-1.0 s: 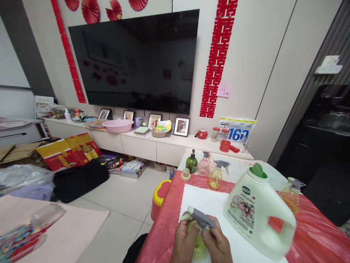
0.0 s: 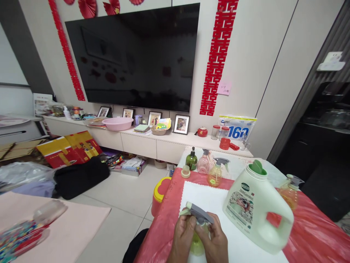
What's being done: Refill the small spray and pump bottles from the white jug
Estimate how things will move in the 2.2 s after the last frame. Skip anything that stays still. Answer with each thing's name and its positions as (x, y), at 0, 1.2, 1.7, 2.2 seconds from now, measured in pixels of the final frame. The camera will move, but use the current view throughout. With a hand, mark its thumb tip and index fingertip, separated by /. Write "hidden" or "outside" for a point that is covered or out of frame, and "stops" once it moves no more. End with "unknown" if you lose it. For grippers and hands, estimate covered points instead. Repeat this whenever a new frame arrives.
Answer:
yellow spray bottle with grey trigger: (197, 237) (198, 231) stops
left hand: (195, 216)/(198, 213) (196, 214)/(196, 209) (194, 214)/(192, 208) (195, 216)/(191, 210)

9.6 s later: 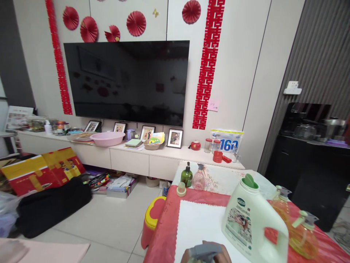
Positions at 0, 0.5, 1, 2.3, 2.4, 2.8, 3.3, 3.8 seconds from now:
yellow translucent spray bottle: hidden hidden (193, 262) (199, 261) (200, 259) (202, 260) (203, 260) (203, 257)
grey spray head with tube: hidden hidden (228, 248) (218, 255) stops
white jug with green spout: (253, 223) (253, 223) (253, 223) (258, 221) (264, 220) outside outside outside

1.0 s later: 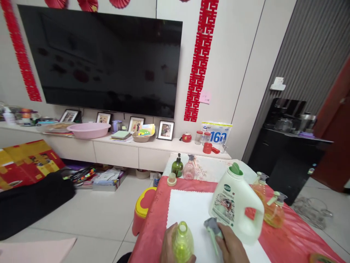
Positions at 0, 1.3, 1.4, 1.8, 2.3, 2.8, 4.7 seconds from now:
yellow translucent spray bottle: (182, 243) (187, 243) (188, 241) (190, 241) (191, 241) (191, 239) (193, 239)
grey spray head with tube: (213, 229) (205, 235) (205, 235) (205, 235) (205, 235) (205, 235) hidden
white jug with green spout: (236, 205) (240, 203) (245, 203) (273, 237) (277, 258) (268, 249) (271, 244)
left hand: (187, 255)/(176, 225) (192, 255)/(181, 225) (192, 256)/(181, 224) (195, 258)/(183, 225) (195, 259)/(184, 225) (196, 257)/(184, 224) (200, 259)/(185, 224)
right hand: (217, 235)/(216, 225) (256, 201)/(256, 207) (257, 203)/(264, 209) (287, 231)/(287, 221) (288, 250)/(275, 232) (275, 239)/(264, 224) (268, 232)/(264, 219)

